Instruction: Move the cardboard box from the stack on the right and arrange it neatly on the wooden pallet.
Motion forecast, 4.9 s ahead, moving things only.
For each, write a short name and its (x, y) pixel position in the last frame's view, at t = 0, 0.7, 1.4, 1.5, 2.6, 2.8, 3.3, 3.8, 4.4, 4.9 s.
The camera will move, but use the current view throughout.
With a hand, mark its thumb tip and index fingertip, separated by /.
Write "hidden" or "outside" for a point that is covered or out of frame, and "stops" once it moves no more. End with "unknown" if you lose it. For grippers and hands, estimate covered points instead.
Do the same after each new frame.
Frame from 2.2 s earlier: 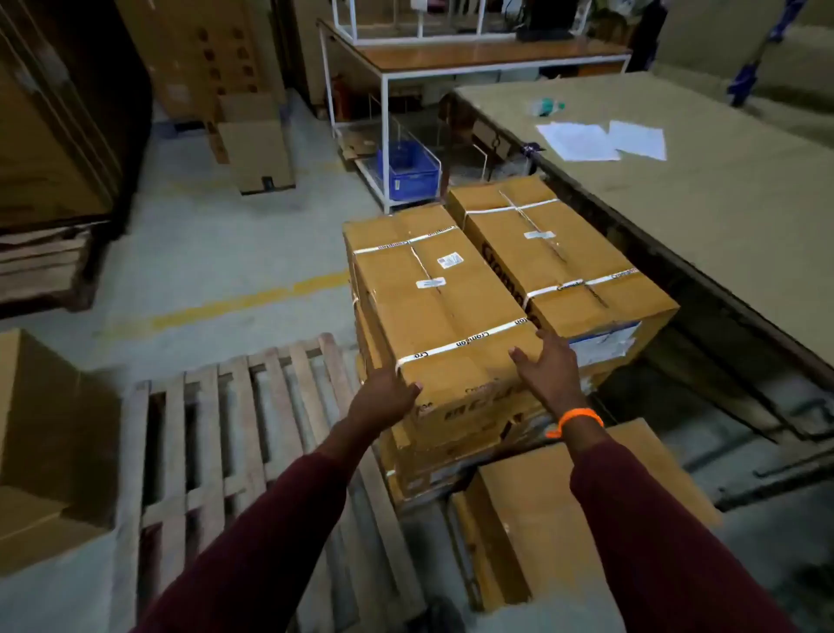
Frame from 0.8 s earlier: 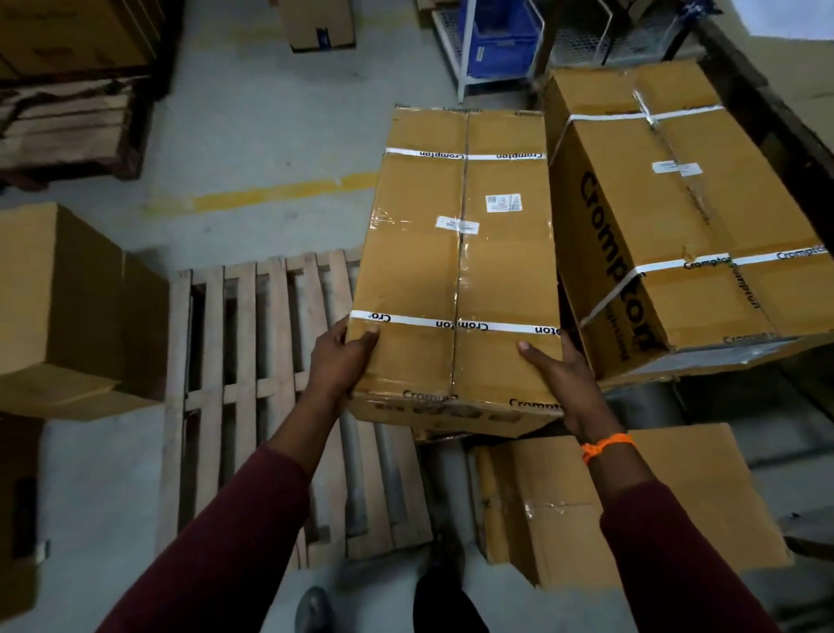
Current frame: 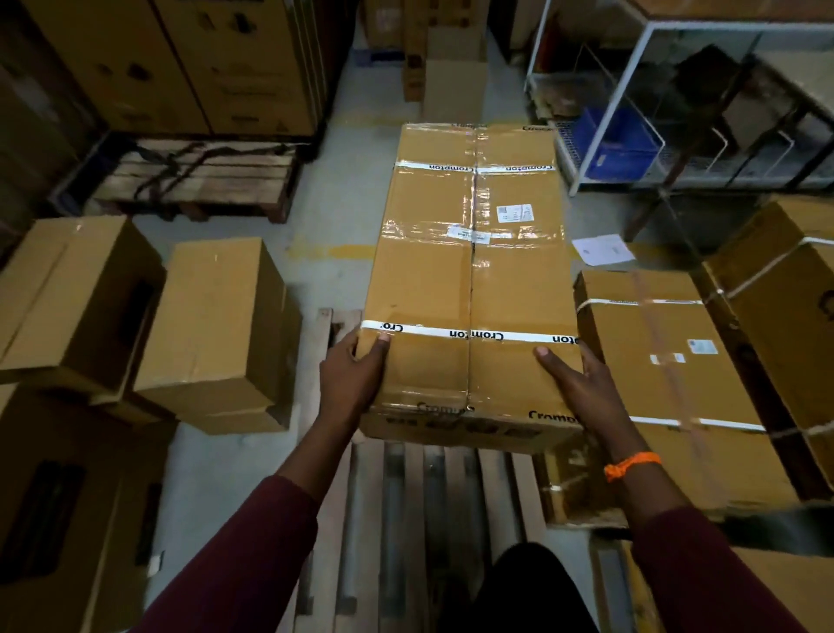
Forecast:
strapped Crompton box with clear tape: (470, 274) (360, 270) (352, 334) (351, 333) (341, 335) stops
strapped Crompton box with brown tape: (671, 385) (671, 385) (671, 385) (671, 385) (671, 385) (671, 385) (671, 385) (704, 329) (687, 347) (587, 259)
left hand: (382, 329)/(377, 323) (296, 286)/(296, 286) (299, 368)/(297, 365) (298, 371)/(296, 366) (372, 321)/(366, 307) (450, 316)/(440, 302) (631, 372)/(619, 355) (653, 403)/(634, 398) (638, 402)/(611, 390) (530, 295)/(518, 287)
right hand: (544, 348)/(547, 335) (381, 295)/(390, 286) (365, 373)/(381, 359) (363, 376)/(381, 361) (406, 342)/(435, 334) (468, 335)/(494, 324) (664, 383)/(691, 387) (718, 425)/(746, 435) (728, 403)/(744, 418) (632, 328)/(645, 324)

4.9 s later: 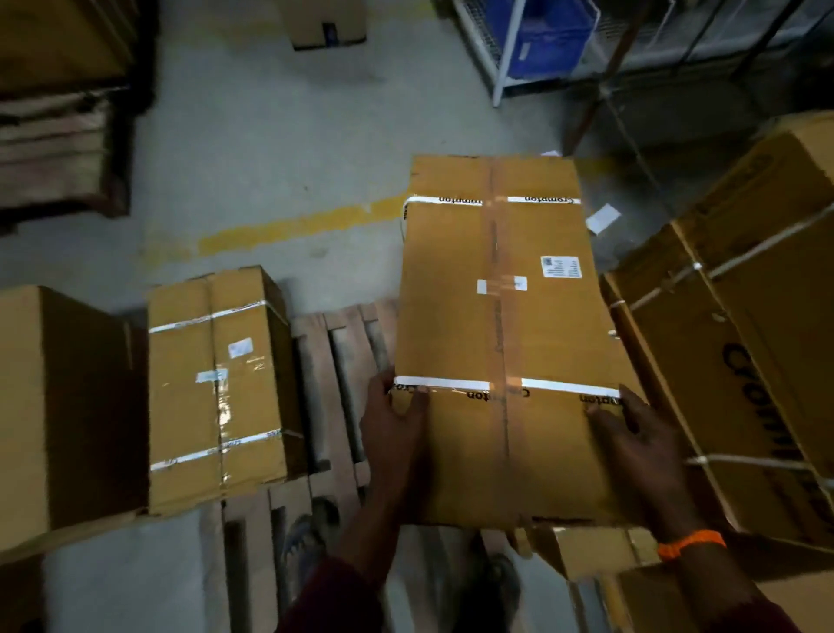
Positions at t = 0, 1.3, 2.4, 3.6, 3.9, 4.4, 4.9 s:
strapped Crompton box with brown tape: (502, 333) (351, 354) (347, 362) (333, 345) (318, 352) stops
strapped Crompton box with one label: (492, 406) (492, 406) (492, 406) (492, 406) (492, 406) (573, 424) (564, 408)
left hand: (422, 383)/(402, 366) (289, 421)/(277, 408) (289, 427)/(277, 415) (299, 444)/(279, 422) (424, 400)/(413, 384) (558, 454)/(541, 443) (538, 444)/(523, 421)
right hand: (589, 407)/(606, 382) (385, 410)/(389, 379) (388, 406)/(387, 375) (381, 420)/(403, 409) (448, 399)/(470, 387) (623, 447)/(650, 454) (625, 428)/(657, 436)

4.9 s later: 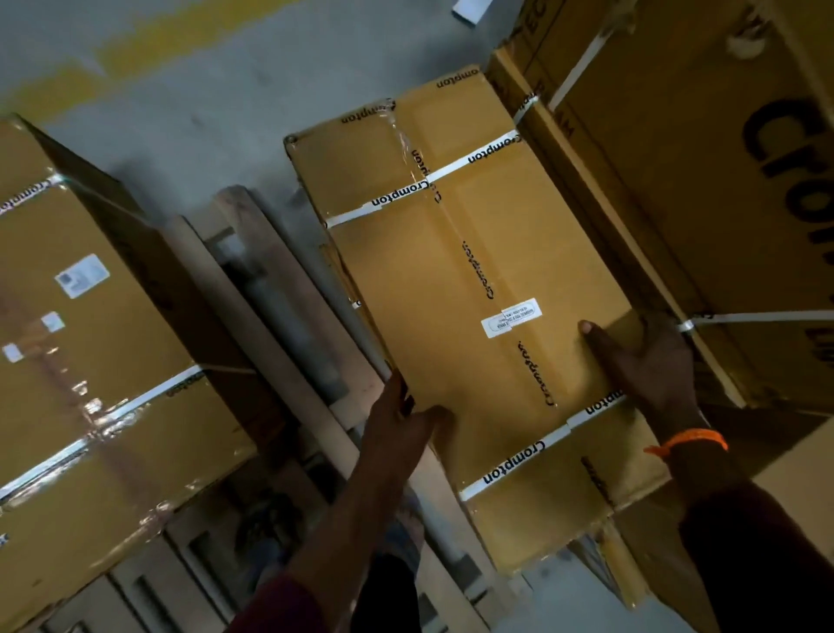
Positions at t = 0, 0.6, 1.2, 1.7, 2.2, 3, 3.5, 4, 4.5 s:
strapped Crompton box with one label: (485, 307) (298, 222) (268, 236) (284, 215) (421, 226) (322, 233) (391, 326) outside outside
left hand: (452, 407)/(423, 364) (176, 306)/(147, 287) (181, 349)/(156, 307) (168, 313)/(140, 261) (330, 320)/(294, 279) (203, 354)/(171, 305) (245, 508)/(227, 438) outside outside
right hand: (583, 324)/(628, 314) (353, 265)/(400, 227) (329, 263)/(353, 221) (356, 242)/(371, 195) (515, 247)/(528, 215) (405, 251)/(411, 226) (506, 392)/(516, 396) outside outside

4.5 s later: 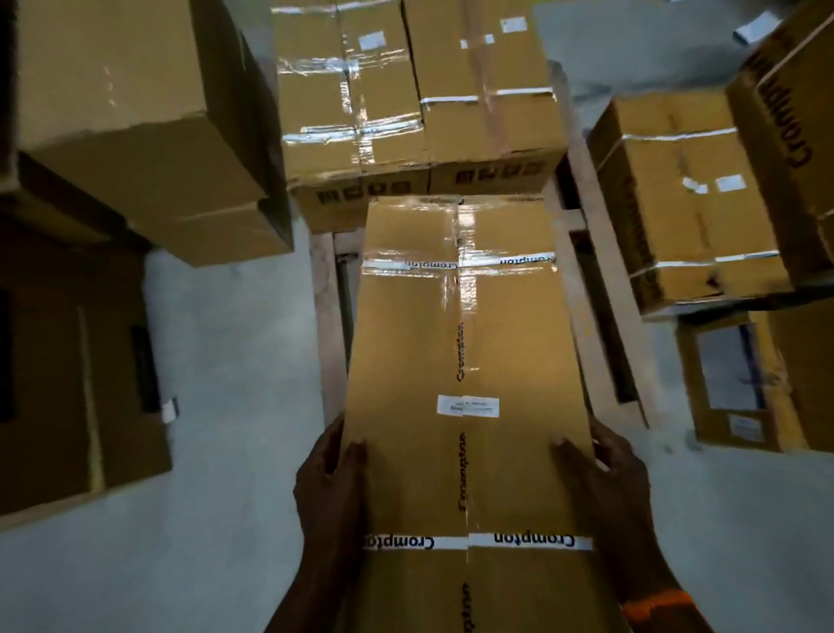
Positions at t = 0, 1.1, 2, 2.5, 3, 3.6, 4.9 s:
strapped Crompton box with one label: (465, 411) (405, 332) (340, 326) stops
dented strapped Crompton box: (691, 196) (691, 196) (691, 196) (756, 188) (707, 210) outside (639, 36)
left hand: (356, 431)/(346, 408) (324, 382)/(306, 367) (569, 344)/(541, 317) (732, 287)/(704, 278) (695, 269)/(676, 251) (809, 148)/(778, 113) (591, 115)/(573, 110)
right hand: (554, 431)/(572, 404) (457, 354)/(469, 330) (636, 368)/(650, 346) (778, 285)/(787, 283) (773, 243)/(786, 254) outside (675, 114)/(688, 114)

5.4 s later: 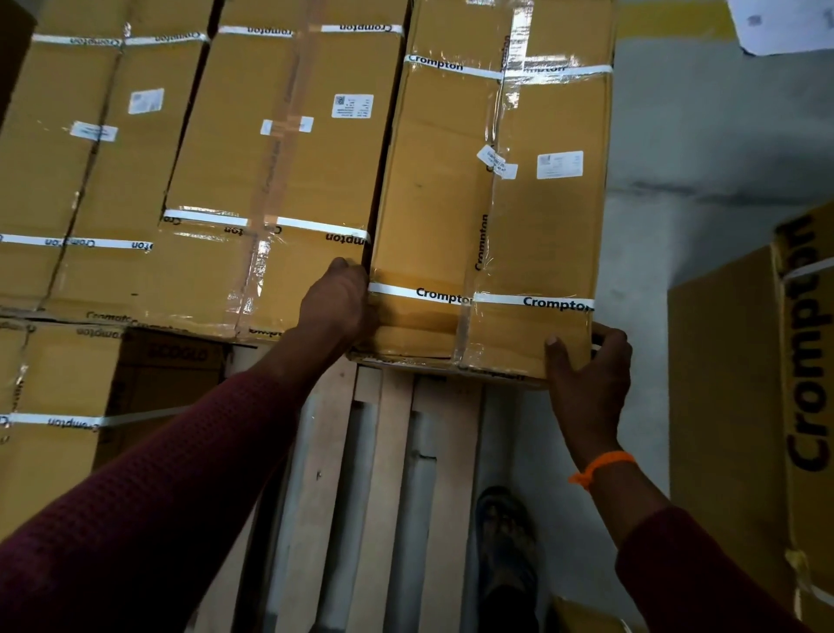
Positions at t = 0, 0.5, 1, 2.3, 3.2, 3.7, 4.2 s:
dented strapped Crompton box: (489, 183) (492, 188) (485, 182) (491, 263) stops
left hand: (372, 314)/(362, 290) (362, 313)/(361, 265) (362, 323)/(351, 262) outside outside unknown
right hand: (552, 338)/(588, 332) (542, 350)/(586, 330) (546, 351)/(584, 309) outside unknown

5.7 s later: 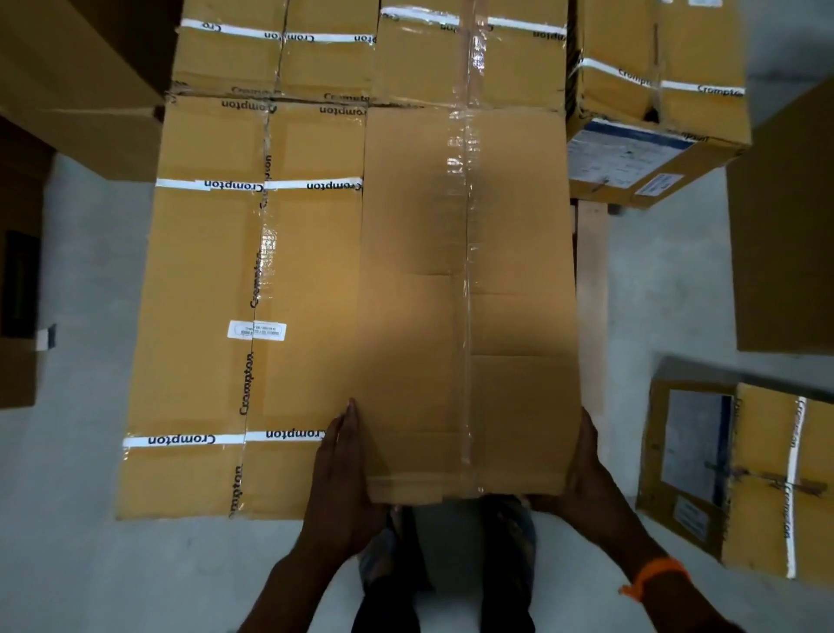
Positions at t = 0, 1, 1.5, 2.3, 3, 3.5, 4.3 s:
plain brown cardboard box: (469, 300) outside outside outside stops
strapped Crompton box with split label: outside outside outside hidden hidden (829, 415) (479, 322)

